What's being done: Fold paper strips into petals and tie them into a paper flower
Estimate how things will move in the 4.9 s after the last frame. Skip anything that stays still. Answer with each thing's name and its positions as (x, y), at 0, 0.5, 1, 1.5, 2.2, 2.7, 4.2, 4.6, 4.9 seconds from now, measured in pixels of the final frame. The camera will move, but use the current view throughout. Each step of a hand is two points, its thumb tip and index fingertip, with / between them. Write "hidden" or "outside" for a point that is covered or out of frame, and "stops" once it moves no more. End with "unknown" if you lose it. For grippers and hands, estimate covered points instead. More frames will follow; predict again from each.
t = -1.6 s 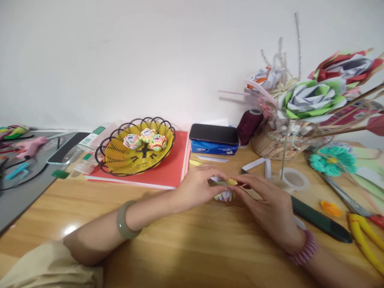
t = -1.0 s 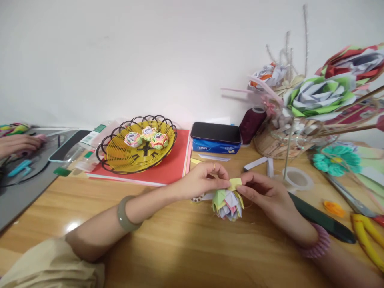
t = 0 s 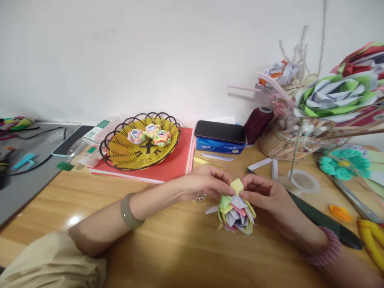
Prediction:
pastel multicolored paper flower: (236, 210) (236, 207) (231, 203) (230, 197) (227, 172) (230, 184) (230, 181) (226, 185) (226, 188)
left hand: (235, 195)/(233, 188) (237, 191)/(232, 187) (232, 190)/(229, 186) (233, 179)/(230, 177) (230, 183)/(236, 159) (233, 197)/(240, 175) (226, 165)/(229, 164) (234, 183)/(231, 175) (236, 185)/(232, 179)
right hand: (236, 193)/(239, 193) (235, 190)/(240, 192) (232, 190)/(239, 192) (241, 187)/(241, 190) (249, 175)/(244, 183) (241, 184)/(244, 196) (240, 177)/(238, 176) (237, 184)/(231, 173) (238, 187)/(229, 177)

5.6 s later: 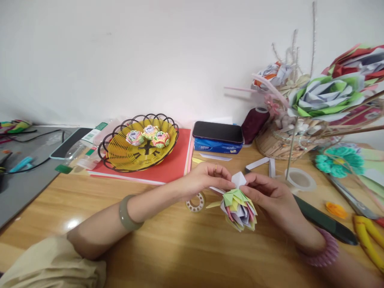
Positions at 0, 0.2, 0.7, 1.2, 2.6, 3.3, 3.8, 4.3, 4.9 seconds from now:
pastel multicolored paper flower: (239, 207) (239, 209) (236, 210) (233, 202) (228, 181) (233, 184) (231, 191) (231, 195) (229, 195)
left hand: (239, 188)/(232, 184) (240, 189)/(231, 185) (238, 193)/(232, 186) (234, 187)/(224, 182) (233, 198)/(235, 173) (235, 194)/(239, 169) (233, 172)/(233, 172) (234, 186)/(238, 182) (232, 187)/(229, 185)
right hand: (238, 187)/(238, 190) (238, 187)/(240, 190) (236, 189)/(239, 189) (232, 185)/(235, 186) (240, 181)/(243, 192) (244, 191)/(231, 180) (236, 185)/(229, 176) (234, 184)/(227, 177) (233, 187)/(232, 186)

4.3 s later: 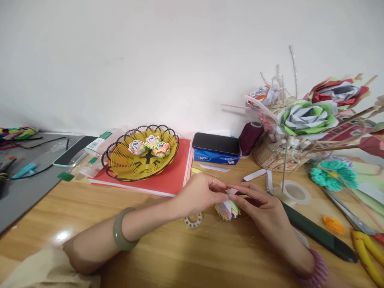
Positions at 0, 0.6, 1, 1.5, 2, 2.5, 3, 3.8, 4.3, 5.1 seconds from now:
pastel multicolored paper flower: (228, 206) (226, 207) (228, 211) (227, 215) (225, 215) (227, 208) (225, 189) (225, 194) (221, 185) (227, 184)
left hand: (231, 197)/(234, 193) (229, 198)/(227, 196) (230, 200)/(224, 195) (231, 202)/(226, 197) (228, 202)/(223, 197) (230, 193)/(229, 188) (231, 204)/(228, 178) (240, 214)/(231, 186) (220, 196)/(219, 175) (233, 207)/(228, 171)
right hand: (230, 195)/(225, 188) (230, 198)/(229, 198) (232, 199)/(231, 200) (229, 202)/(230, 203) (227, 202)/(232, 207) (238, 201)/(235, 201) (241, 190)/(238, 194) (232, 197)/(240, 212) (237, 208)/(234, 200) (234, 197)/(235, 208)

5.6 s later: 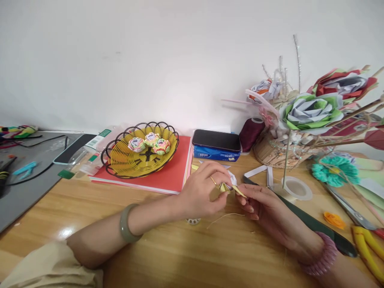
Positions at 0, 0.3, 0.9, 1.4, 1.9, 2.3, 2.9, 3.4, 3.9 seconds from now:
pastel multicolored paper flower: (228, 182) (226, 195) (227, 202) (231, 205) (234, 208) (234, 208) (231, 208) (229, 213) (228, 208)
left hand: (226, 191)/(235, 186) (233, 193)/(231, 193) (233, 189)/(236, 189) (234, 193)/(229, 191) (236, 193)/(230, 191) (239, 192)/(228, 190) (233, 195)/(228, 192) (235, 199)/(228, 197) (229, 196)/(227, 193)
right hand: (237, 188)/(240, 198) (235, 191)/(237, 207) (236, 192)/(228, 184) (235, 190)/(237, 195) (239, 193)/(239, 197) (239, 191)/(239, 196) (234, 194)/(237, 198) (230, 199)/(233, 202) (230, 197)/(231, 200)

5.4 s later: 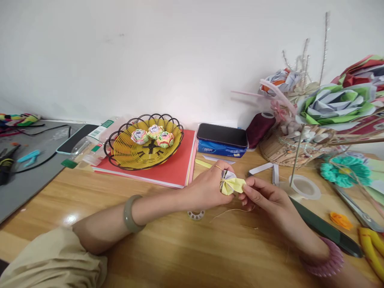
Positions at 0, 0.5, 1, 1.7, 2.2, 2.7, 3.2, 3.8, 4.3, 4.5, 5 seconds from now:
pastel multicolored paper flower: (230, 184) (232, 187) (232, 187) (246, 189) (230, 190) (233, 210) (228, 211) (230, 206) (243, 187) stops
left hand: (236, 196)/(232, 174) (247, 205)/(235, 179) (248, 204)/(235, 177) (223, 158)/(250, 180) (244, 212)/(235, 165) (236, 225)/(251, 201) (219, 210)/(234, 188) (207, 204)/(222, 193) (250, 200)/(247, 167) (251, 203)/(248, 170) (244, 210)/(243, 163)
right hand: (242, 187)/(241, 195) (243, 189)/(251, 207) (241, 191)/(248, 207) (238, 202)/(245, 173) (231, 215)/(245, 175) (237, 219)/(231, 191) (242, 220)/(239, 201) (228, 218)/(225, 199) (240, 214)/(241, 172) (249, 207)/(244, 178) (244, 204)/(244, 170)

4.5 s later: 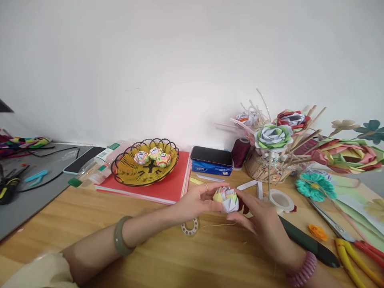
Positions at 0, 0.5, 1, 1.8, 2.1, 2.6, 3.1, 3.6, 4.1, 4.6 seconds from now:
pastel multicolored paper flower: (226, 199) (225, 200) (222, 192) (223, 198) (220, 207) (214, 192) (217, 201) (216, 198) (222, 205) (219, 203)
left hand: (229, 208)/(230, 184) (227, 216)/(225, 178) (220, 206)/(220, 173) (212, 191)/(217, 173) (218, 195)/(221, 203) (221, 202)/(221, 184) (216, 195)/(221, 189) (222, 210)/(225, 189) (228, 219)/(230, 188) (227, 213)/(222, 182)
right hand: (230, 214)/(227, 191) (228, 214)/(227, 184) (224, 216)/(230, 182) (227, 207)/(225, 186) (228, 213)/(218, 188) (234, 201)/(236, 195) (231, 213)/(222, 208) (224, 211)/(222, 187) (225, 213)/(217, 192) (222, 219)/(223, 186)

